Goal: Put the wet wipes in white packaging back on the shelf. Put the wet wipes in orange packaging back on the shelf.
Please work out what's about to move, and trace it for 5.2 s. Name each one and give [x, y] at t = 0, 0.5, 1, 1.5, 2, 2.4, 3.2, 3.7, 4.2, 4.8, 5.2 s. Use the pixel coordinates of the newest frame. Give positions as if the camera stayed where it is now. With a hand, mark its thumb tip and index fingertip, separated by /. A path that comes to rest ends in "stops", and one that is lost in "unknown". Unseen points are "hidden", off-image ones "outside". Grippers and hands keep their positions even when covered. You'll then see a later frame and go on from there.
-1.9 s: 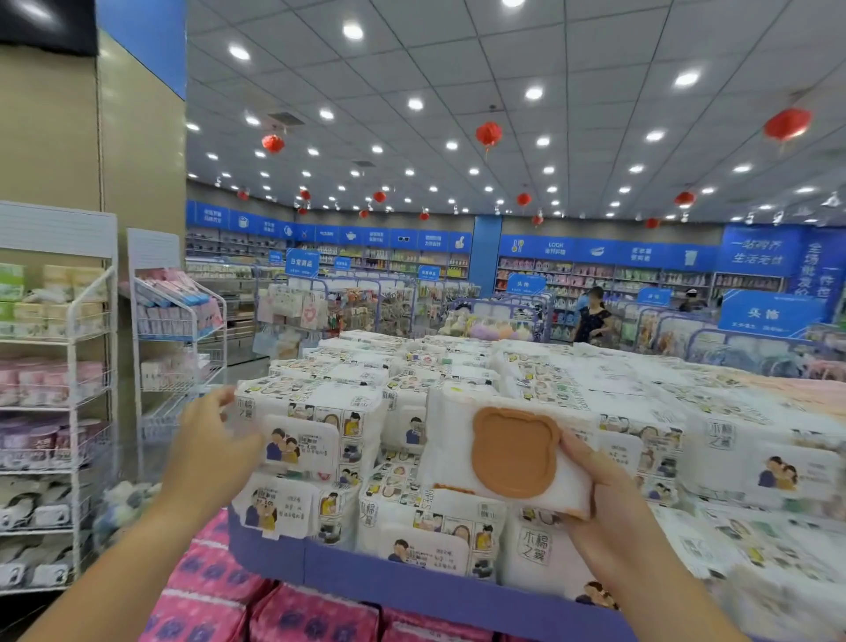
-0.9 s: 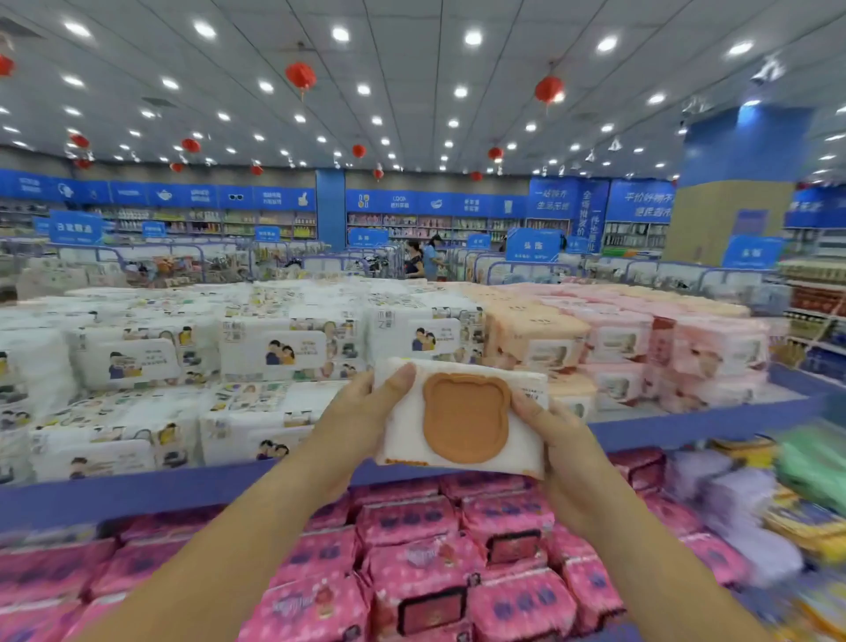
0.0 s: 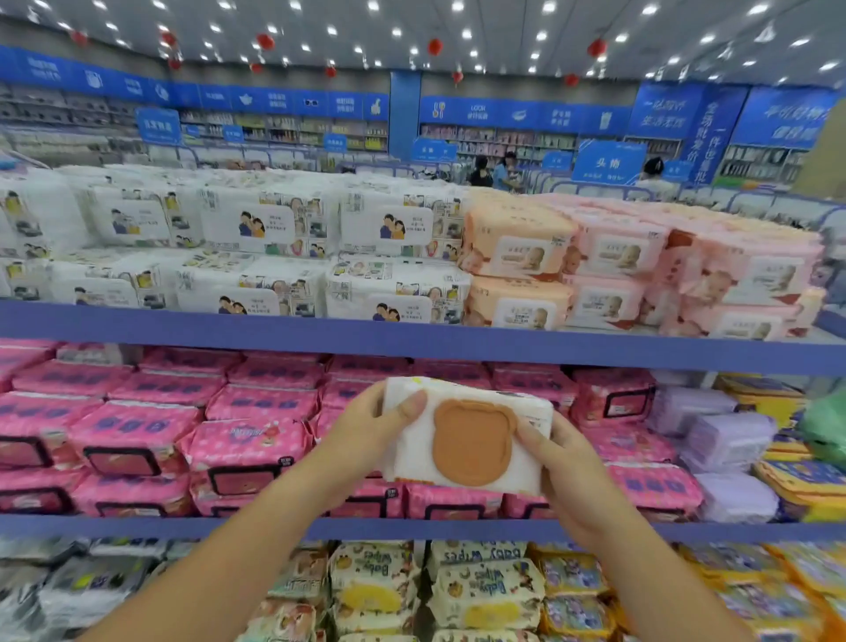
white wipes pack with brown bear lid: [469, 438] [540, 593] outside outside outside outside outside stops
left hand: [422, 400]/[427, 398] [490, 544]/[492, 546] outside outside outside outside outside outside outside outside outside
right hand: [515, 426]/[503, 410] [588, 580]/[564, 555] outside outside outside outside outside outside outside outside outside

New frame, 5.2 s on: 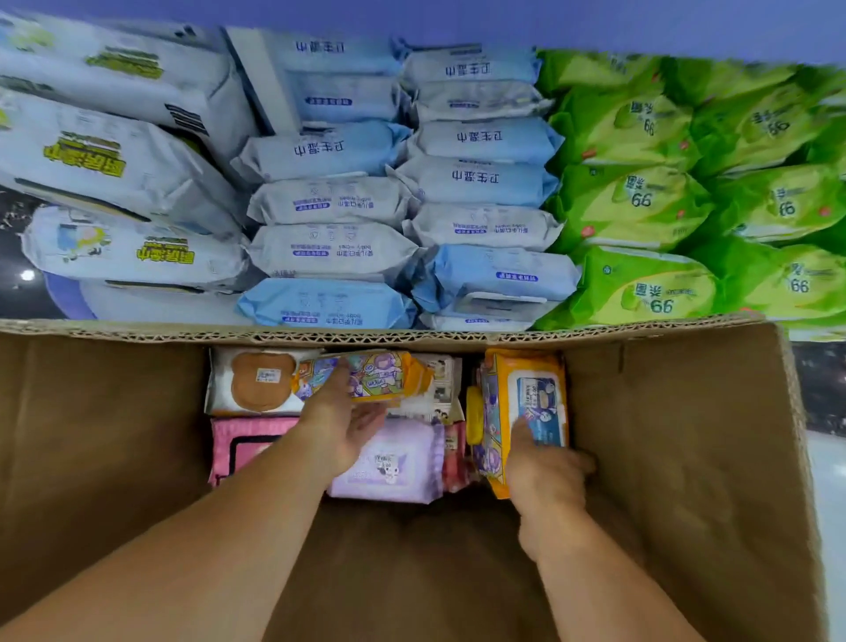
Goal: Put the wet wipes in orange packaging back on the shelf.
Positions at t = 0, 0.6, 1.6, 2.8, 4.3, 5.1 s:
orange wipes pack with blue label: [362, 376] [352, 381] hidden hidden hidden outside
orange wipes pack with blue label: [525, 417] [529, 418] hidden hidden hidden outside
right hand: [522, 421]/[550, 469] [532, 423]/[530, 435] unknown

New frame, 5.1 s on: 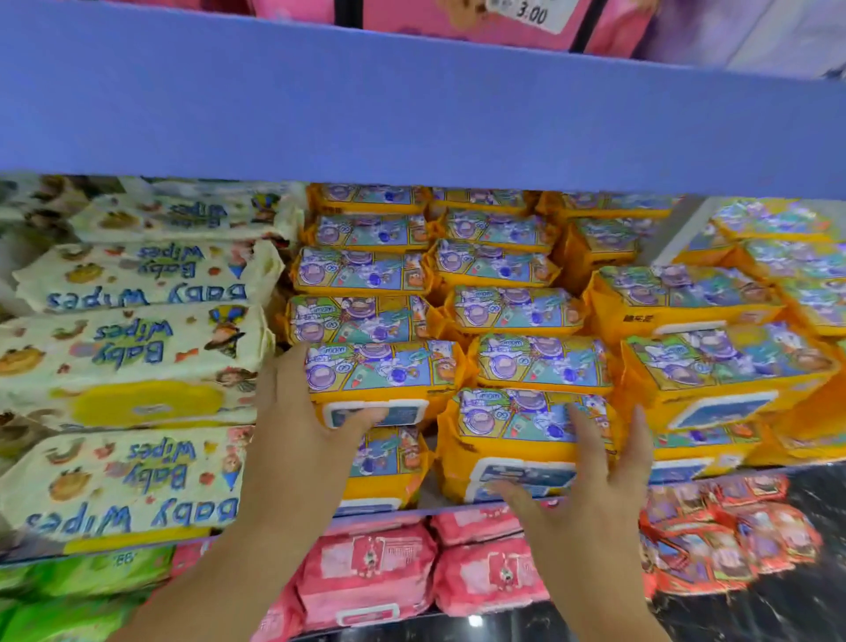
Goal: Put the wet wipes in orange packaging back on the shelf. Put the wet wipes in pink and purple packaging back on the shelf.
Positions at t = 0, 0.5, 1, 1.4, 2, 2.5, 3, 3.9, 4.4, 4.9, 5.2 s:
left hand: [376, 405]/[322, 343] [373, 396]/[307, 321] [389, 427]/[320, 346] [343, 484]/[333, 439] unknown
right hand: [495, 488]/[558, 409] [506, 470]/[567, 401] [547, 470]/[596, 408] [571, 516]/[570, 452] unknown

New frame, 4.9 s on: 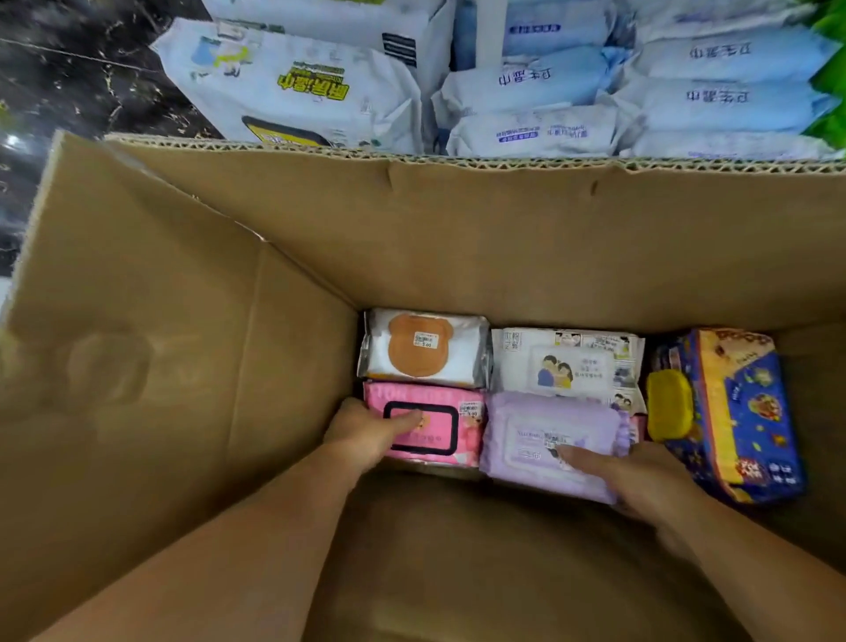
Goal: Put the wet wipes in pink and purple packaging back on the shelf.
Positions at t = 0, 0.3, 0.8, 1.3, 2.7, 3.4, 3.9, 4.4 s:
purple wipes pack: [553, 446] [560, 439] [573, 424] hidden hidden hidden hidden hidden
left hand: [431, 422]/[394, 422] [433, 453]/[410, 443] [434, 439]/[417, 433] unknown
right hand: [554, 446]/[576, 449] [564, 438]/[569, 432] [578, 428]/[582, 407] unknown

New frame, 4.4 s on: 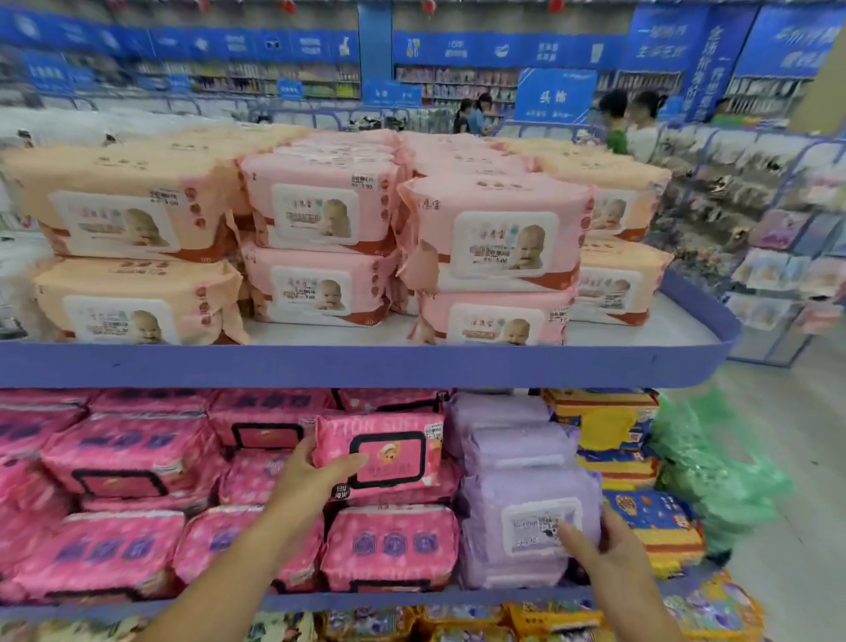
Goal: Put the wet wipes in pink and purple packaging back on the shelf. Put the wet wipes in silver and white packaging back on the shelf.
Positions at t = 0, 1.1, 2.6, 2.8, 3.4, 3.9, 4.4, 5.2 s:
left hand: [369, 451]/[331, 418] [375, 477]/[329, 426] outside unknown
right hand: [551, 520]/[563, 498] [512, 550]/[548, 488] outside outside unknown

